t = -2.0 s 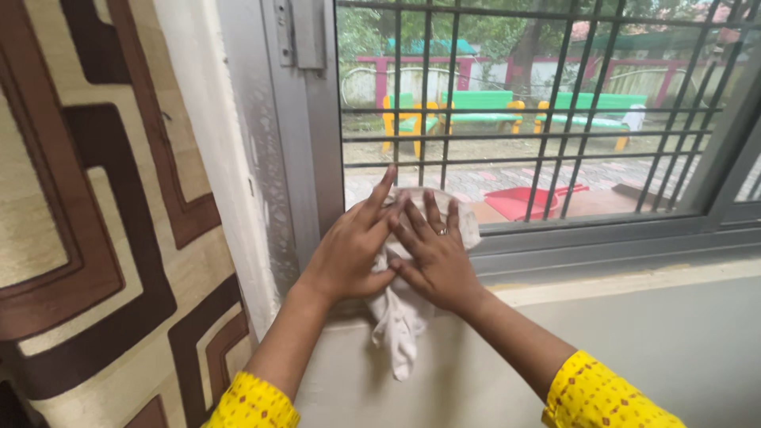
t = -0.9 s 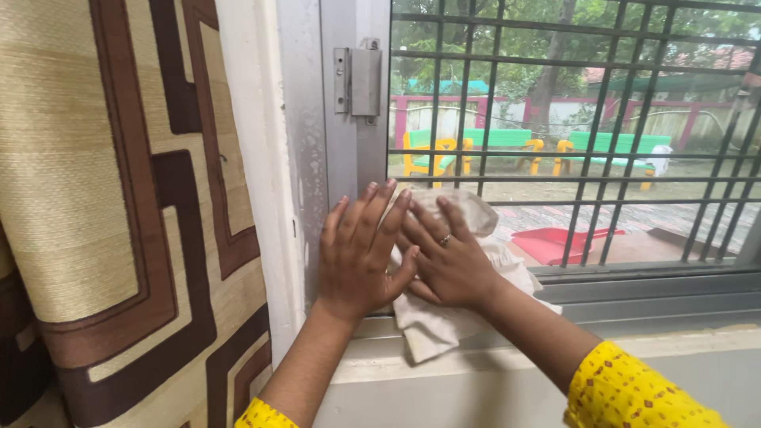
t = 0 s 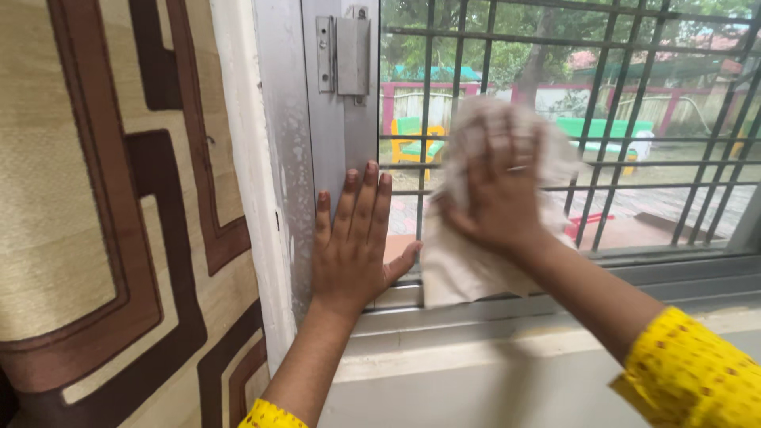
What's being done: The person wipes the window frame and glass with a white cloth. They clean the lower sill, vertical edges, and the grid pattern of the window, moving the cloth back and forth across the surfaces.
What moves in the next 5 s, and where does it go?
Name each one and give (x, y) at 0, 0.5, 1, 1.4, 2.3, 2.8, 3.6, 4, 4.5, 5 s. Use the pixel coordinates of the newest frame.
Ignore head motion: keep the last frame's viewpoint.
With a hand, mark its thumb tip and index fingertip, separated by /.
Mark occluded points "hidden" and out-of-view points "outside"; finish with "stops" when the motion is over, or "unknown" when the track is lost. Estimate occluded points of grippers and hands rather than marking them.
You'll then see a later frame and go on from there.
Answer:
white cloth: (497, 204) (581, 150) (591, 257) (533, 230) (668, 270) (481, 275) (449, 230) (468, 139) (437, 156) (424, 293)
left hand: (417, 239)/(384, 177) (415, 239)/(393, 182) (419, 239)/(399, 182) (417, 239)/(398, 182) (413, 236)/(396, 182) (413, 238)/(393, 181) (430, 253)/(395, 183) (434, 255)/(400, 184) (425, 259)/(387, 184) (416, 260)/(387, 193)
right hand: (445, 182)/(476, 119) (547, 117)/(591, 55) (583, 198)/(649, 191) (478, 238)/(466, 182) (669, 216)/(726, 222) (427, 266)/(436, 209) (397, 230)/(397, 175) (409, 158)/(406, 86) (390, 144)/(399, 71) (386, 285)/(391, 241)

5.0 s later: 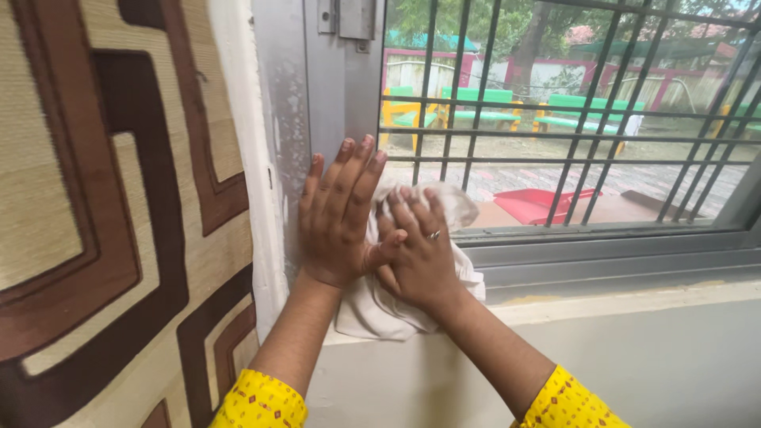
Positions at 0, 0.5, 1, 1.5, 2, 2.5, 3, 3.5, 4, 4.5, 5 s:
white cloth: (414, 264) (489, 285) (609, 269) (471, 287) (455, 116) outside (636, 36) (516, 111) (692, 78) (722, 106) outside
left hand: (408, 228)/(378, 155) (409, 227)/(400, 172) (400, 220)/(396, 172) (404, 222)/(399, 174) (431, 49)/outside (448, 8)/outside (439, 18)/outside (433, 19)/outside (437, 36)/outside (600, 147)/(606, 50) (588, 153)/(597, 66)
right hand: (374, 255)/(381, 209) (462, 274)/(471, 238) (601, 243)/(614, 224) (452, 274)/(464, 236) (412, 65)/outside outside outside (456, 107)/(469, 14) (686, 5)/outside (718, 47)/outside outside

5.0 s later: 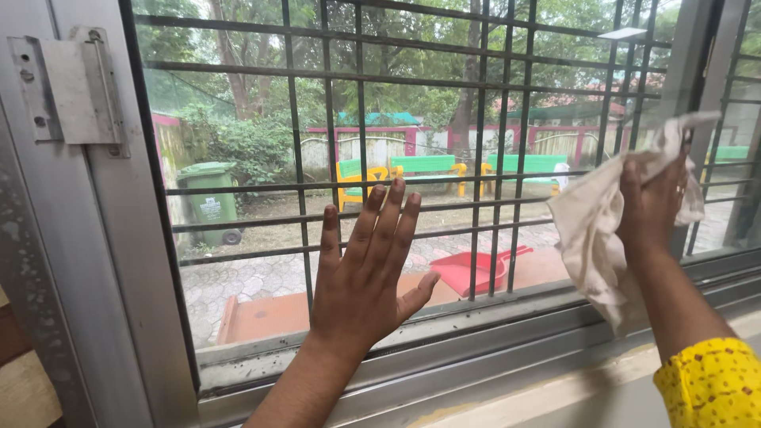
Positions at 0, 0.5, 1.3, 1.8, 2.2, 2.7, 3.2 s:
white cloth: (624, 220) (496, 279) (320, 173) (341, 165) (283, 223) (303, 243) (306, 146)
left hand: (436, 271)/(413, 197) (435, 308)/(422, 228) (247, 190)/(162, 83) (261, 201)/(191, 95) (335, 277)/(285, 152) (352, 263)/(320, 160) (385, 161)/(333, 25)
right hand: (623, 167)/(684, 141) (451, 245)/(497, 196) (259, 161)/(277, 72) (280, 158)/(264, 82) (244, 197)/(229, 129) (480, 159)/(521, 111) (474, 159)/(517, 112)

